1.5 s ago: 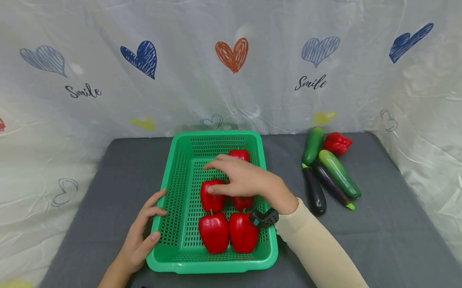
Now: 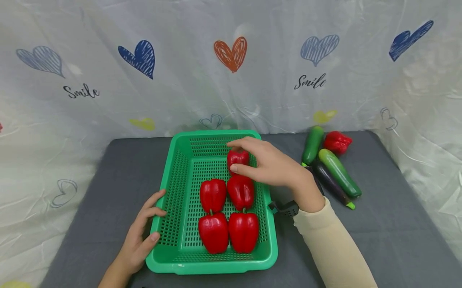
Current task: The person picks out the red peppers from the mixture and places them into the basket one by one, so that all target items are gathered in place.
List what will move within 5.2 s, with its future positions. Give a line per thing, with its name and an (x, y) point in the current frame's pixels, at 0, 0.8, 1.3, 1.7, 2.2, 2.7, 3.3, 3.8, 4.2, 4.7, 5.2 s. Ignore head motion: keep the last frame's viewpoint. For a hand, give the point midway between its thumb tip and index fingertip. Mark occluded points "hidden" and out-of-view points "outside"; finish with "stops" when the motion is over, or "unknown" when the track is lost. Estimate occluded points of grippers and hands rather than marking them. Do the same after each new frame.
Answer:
right hand: (228, 158) (277, 129) (301, 119) (318, 116) (336, 118) (344, 124) (343, 132) stops

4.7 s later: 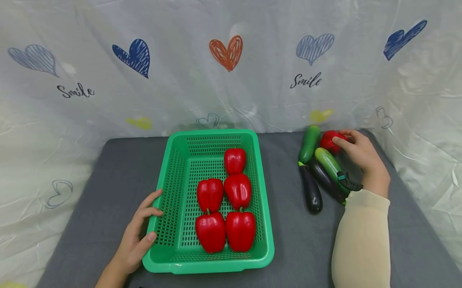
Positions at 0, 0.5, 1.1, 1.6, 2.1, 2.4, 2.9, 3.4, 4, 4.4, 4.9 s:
red bell pepper: (333, 142) (333, 140) (334, 134) (333, 129) (327, 126) (321, 124) (312, 122) (297, 123) (284, 121) (268, 122) (245, 124)
right hand: (337, 134) (338, 133) (338, 127) (336, 123) (329, 120) (324, 118) (313, 118) (296, 121) (282, 122) (267, 123) (243, 125)

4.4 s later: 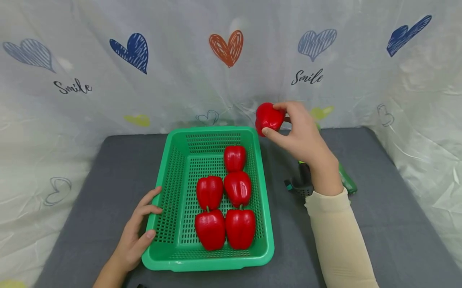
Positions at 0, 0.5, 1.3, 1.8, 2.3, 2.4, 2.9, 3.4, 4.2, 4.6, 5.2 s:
red bell pepper: (269, 119) (246, 121) (220, 130) (211, 138) (209, 145) (209, 146) (209, 151) (210, 156) (211, 160) stops
right hand: (268, 120) (244, 122) (217, 131) (205, 136) (203, 142) (203, 144) (202, 150) (204, 154) (204, 159) stops

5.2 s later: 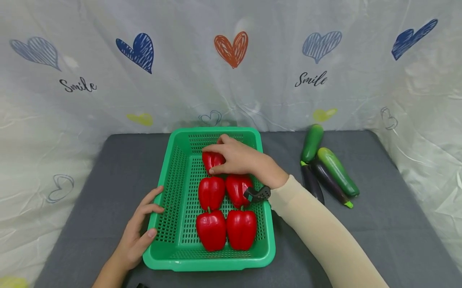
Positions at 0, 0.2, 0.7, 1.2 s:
right hand: (205, 162) (205, 158) (208, 152) unknown

